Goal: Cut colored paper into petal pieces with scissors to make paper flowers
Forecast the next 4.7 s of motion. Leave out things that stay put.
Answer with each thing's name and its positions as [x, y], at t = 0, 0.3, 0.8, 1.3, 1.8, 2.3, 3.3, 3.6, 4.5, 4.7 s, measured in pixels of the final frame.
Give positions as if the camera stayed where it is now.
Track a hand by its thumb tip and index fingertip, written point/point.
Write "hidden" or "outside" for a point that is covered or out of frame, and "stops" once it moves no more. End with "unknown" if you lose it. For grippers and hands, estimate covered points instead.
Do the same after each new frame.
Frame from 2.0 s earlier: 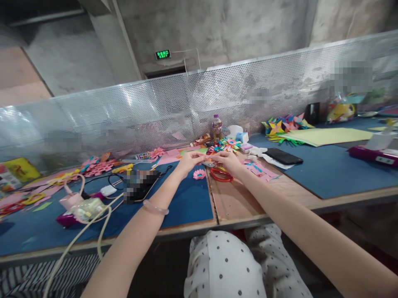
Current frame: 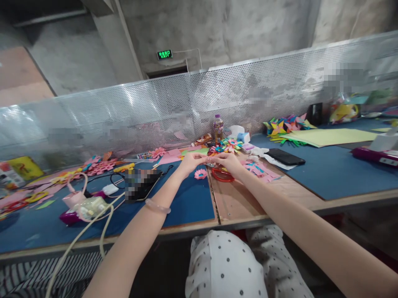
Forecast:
right hand: [213, 159]/[211, 161] [214, 157]/[212, 161] [213, 158]/[213, 162] [212, 158]/[212, 161] [213, 157]/[212, 161] [214, 156]/[214, 162] [213, 156]/[210, 158] [209, 158]/[209, 162] [206, 156]/[201, 155] [206, 155]/[202, 153]

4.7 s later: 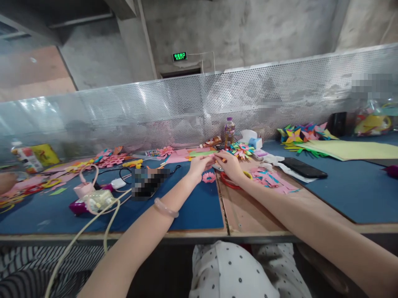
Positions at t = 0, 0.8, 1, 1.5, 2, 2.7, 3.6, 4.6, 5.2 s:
right hand: [217, 157]/[212, 155] [218, 157]/[215, 157] [219, 157]/[217, 158] [219, 157]/[218, 159] [220, 157]/[218, 159] [220, 159]/[220, 160] [220, 163]/[215, 157] [221, 155]/[219, 157] [221, 157]/[219, 159]

